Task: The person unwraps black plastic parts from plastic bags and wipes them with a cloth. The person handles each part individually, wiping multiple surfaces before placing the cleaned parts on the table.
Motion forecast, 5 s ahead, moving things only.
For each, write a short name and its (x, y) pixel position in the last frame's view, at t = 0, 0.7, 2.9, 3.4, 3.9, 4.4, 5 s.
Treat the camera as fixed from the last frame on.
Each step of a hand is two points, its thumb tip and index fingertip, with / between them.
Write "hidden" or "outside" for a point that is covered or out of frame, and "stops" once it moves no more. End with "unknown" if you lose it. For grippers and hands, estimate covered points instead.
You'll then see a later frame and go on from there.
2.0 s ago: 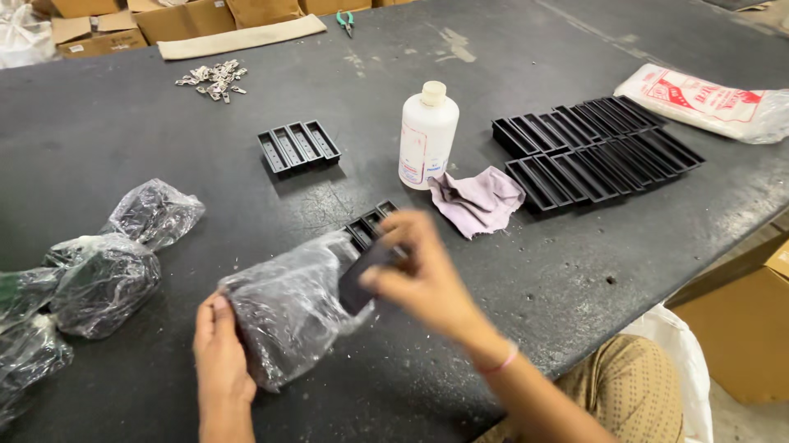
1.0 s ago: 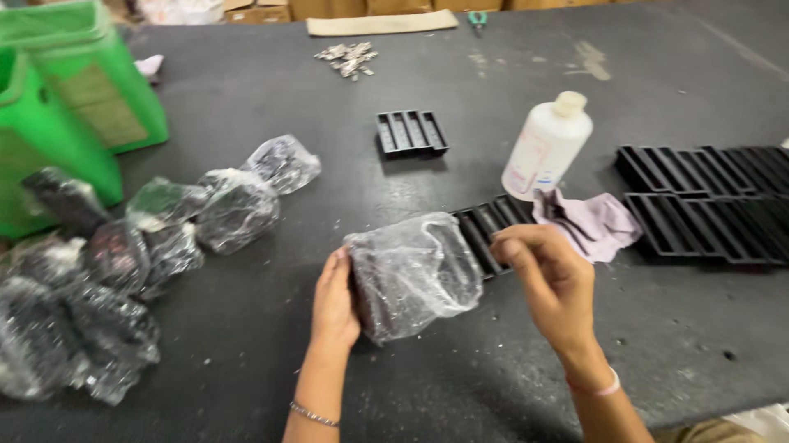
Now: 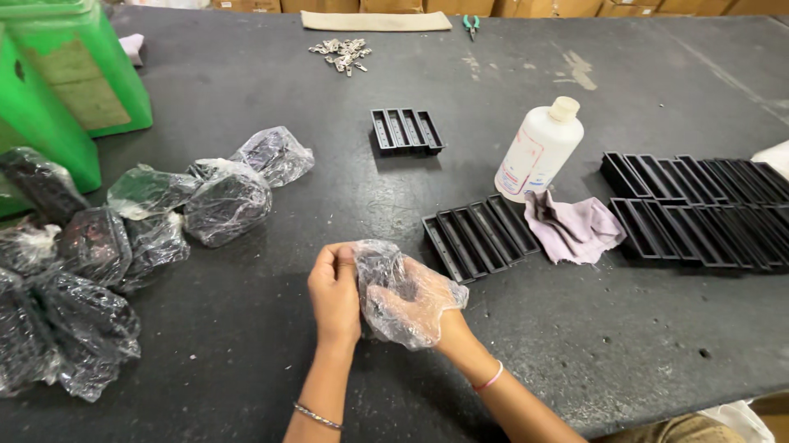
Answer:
black rectangular plastic tray: (382, 289) (421, 255) hidden hidden (424, 234) stops
clear plastic bag: (404, 295) (328, 280) outside hidden hidden hidden hidden
clear plastic bag: (20, 338) (20, 338) hidden hidden (356, 228) (342, 230) (380, 262)
black rectangular plastic tray: (27, 335) (27, 335) hidden hidden (358, 236) (349, 235) (383, 276)
black rectangular plastic tray: outside outside hidden hidden (340, 222) (337, 230) (375, 274)
left hand: (346, 246)/(359, 251) (243, 257)/(245, 255) unknown
right hand: (376, 292)/(384, 266) (402, 249)/(426, 232) outside outside (779, 314)/(780, 306) (401, 234)/(393, 224) (397, 260)/(403, 242)

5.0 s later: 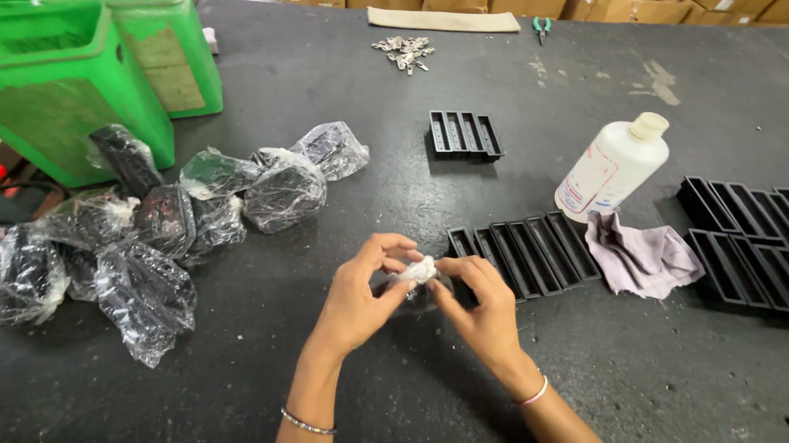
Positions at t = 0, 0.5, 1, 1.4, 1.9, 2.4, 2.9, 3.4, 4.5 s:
clear plastic bag: (414, 285) (418, 297) (417, 313) (421, 298) (424, 292) (428, 291) (430, 292) (419, 307) (415, 302)
black rectangular plastic tray: (415, 299) (418, 312) (419, 321) (419, 303) hidden hidden hidden (423, 310) (419, 307)
black rectangular plastic tray: (407, 293) hidden hidden hidden hidden hidden hidden (411, 312) (406, 306)
left hand: (409, 284)/(407, 247) (427, 287)/(420, 243) (432, 291)/(431, 267) (425, 290)/(425, 271) (422, 284)/(421, 272) (424, 285)/(425, 269) (429, 275)/(428, 263) (417, 269)/(419, 261) (405, 261)/(404, 254)

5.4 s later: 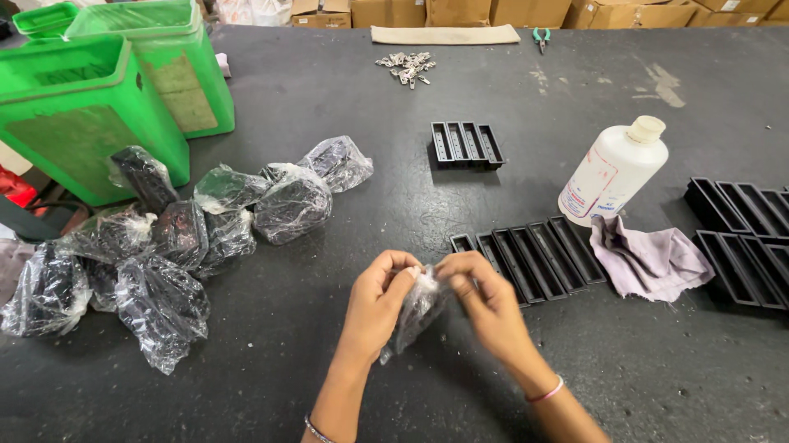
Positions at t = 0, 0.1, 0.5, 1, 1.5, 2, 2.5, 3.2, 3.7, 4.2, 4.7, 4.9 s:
clear plastic bag: (417, 308) (420, 303) (420, 303) (404, 285) (405, 302) (401, 294) (417, 300) (392, 287) (394, 295) (412, 319) (402, 319) (403, 322)
black rectangular plastic tray: (419, 314) (423, 310) (419, 317) (403, 300) (406, 318) (405, 304) (417, 315) (394, 299) (395, 310) (415, 325) (396, 323) (388, 330)
black rectangular plastic tray: (408, 314) (410, 310) (413, 310) (402, 287) (399, 311) (395, 305) (410, 316) (380, 299) (380, 310) (399, 325) (379, 329) (376, 336)
left hand: (413, 271)/(418, 270) (412, 272)/(417, 270) (415, 285)/(411, 266) (360, 257)/(349, 257) (392, 265)/(385, 252) (370, 247)/(370, 247) (402, 261)/(389, 250) (340, 245)/(334, 247) (377, 254)/(371, 256) (411, 264)/(400, 263) (399, 260)/(387, 259) (406, 268)/(394, 263)
right hand: (446, 283)/(440, 274) (452, 279)/(444, 257) (440, 289)/(447, 283) (453, 277)/(457, 278) (432, 292)/(430, 280) (443, 285)/(430, 262) (431, 296)/(427, 291) (457, 273)/(456, 276) (459, 281)/(469, 257) (431, 306)/(444, 288) (472, 316)/(448, 322) (443, 306)/(430, 295)

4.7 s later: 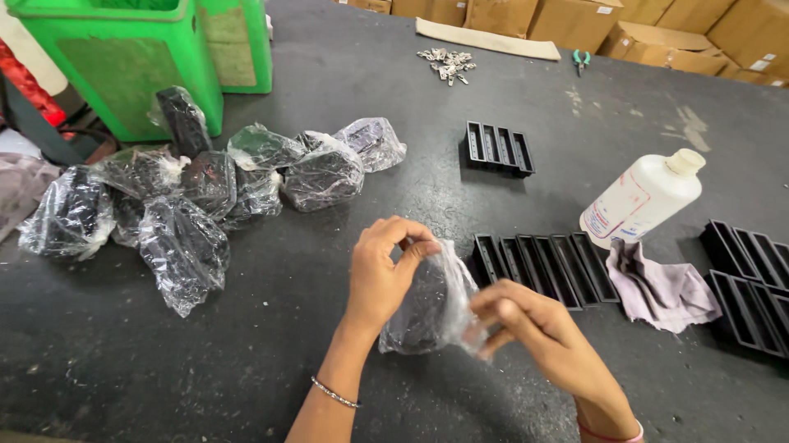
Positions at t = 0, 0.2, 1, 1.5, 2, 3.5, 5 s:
clear plastic bag: (432, 302) (431, 305) (425, 235) (446, 253) (445, 259) (335, 204) (449, 271)
black rectangular plastic tray: (425, 305) (408, 311) (392, 248) (397, 256) (425, 266) (470, 293) hidden
black rectangular plastic tray: (408, 308) (402, 314) (388, 246) (390, 253) (402, 243) (320, 241) (415, 264)
left hand: (439, 245)/(428, 242) (446, 253)/(435, 247) (381, 214)/(405, 223) (392, 218)/(405, 223) (408, 227)/(410, 222) (281, 214)/(298, 200) (385, 227)/(387, 234)
right hand: (500, 311)/(475, 313) (469, 297)/(458, 285) (428, 270)/(455, 162) (466, 265)/(462, 232) (444, 272)/(456, 243) (468, 308)/(485, 301) (443, 289)/(462, 227)

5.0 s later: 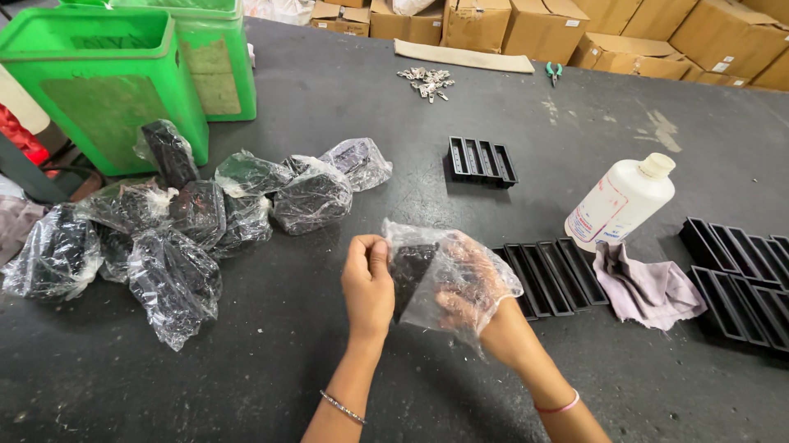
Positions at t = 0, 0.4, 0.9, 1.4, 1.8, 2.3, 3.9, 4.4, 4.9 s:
clear plastic bag: (446, 283) (446, 299) (316, 294) (318, 276) (319, 275) (327, 275) hidden hidden hidden
black rectangular plastic tray: (413, 278) (410, 305) (421, 345) (435, 369) (435, 330) (426, 299) hidden (451, 296) (451, 296)
left hand: (380, 244)/(383, 250) (406, 250)/(401, 255) (241, 241)/(248, 256) (227, 248)/(237, 259) (226, 249)/(239, 257) (231, 253)/(250, 257) unknown
right hand: (442, 301)/(456, 240) (431, 307)/(442, 269) (461, 361)/(462, 329) (476, 376)/(483, 346) (460, 355)/(478, 334) (452, 352)/(462, 331) outside unknown

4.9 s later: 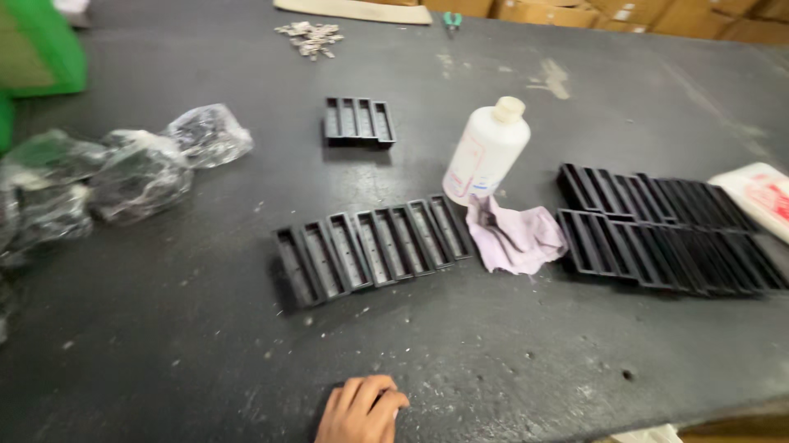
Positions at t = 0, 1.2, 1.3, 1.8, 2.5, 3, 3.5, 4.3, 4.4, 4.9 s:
pale pink cloth: (514, 236) (463, 201) (410, 225) (358, 259) (360, 253) (320, 240) (487, 91) (485, 105) (487, 108) (639, 132)
white plastic bottle: (486, 151) (486, 151) (486, 151) (486, 151) (486, 151) (486, 151) (486, 151) (469, 157) (469, 159) (556, 95)
left hand: (391, 412)/(400, 404) (350, 269)/(340, 225) (344, 253)/(339, 215) (328, 250)/(321, 232) (288, 225)/(280, 199) (263, 232)/(317, 218) (207, 217)/(277, 191) (98, 200)/(161, 184) (95, 204)/(156, 189) (93, 212)/(139, 200)
right hand: (644, 418)/(644, 413) (490, 192)/(481, 187) (436, 206)/(427, 205) (373, 233)/(373, 202) (349, 245)/(354, 238) (297, 274)/(296, 244) (451, 97)/(446, 71) (454, 96)/(474, 99) (458, 95)/(478, 100) (647, 33)/(627, 49)

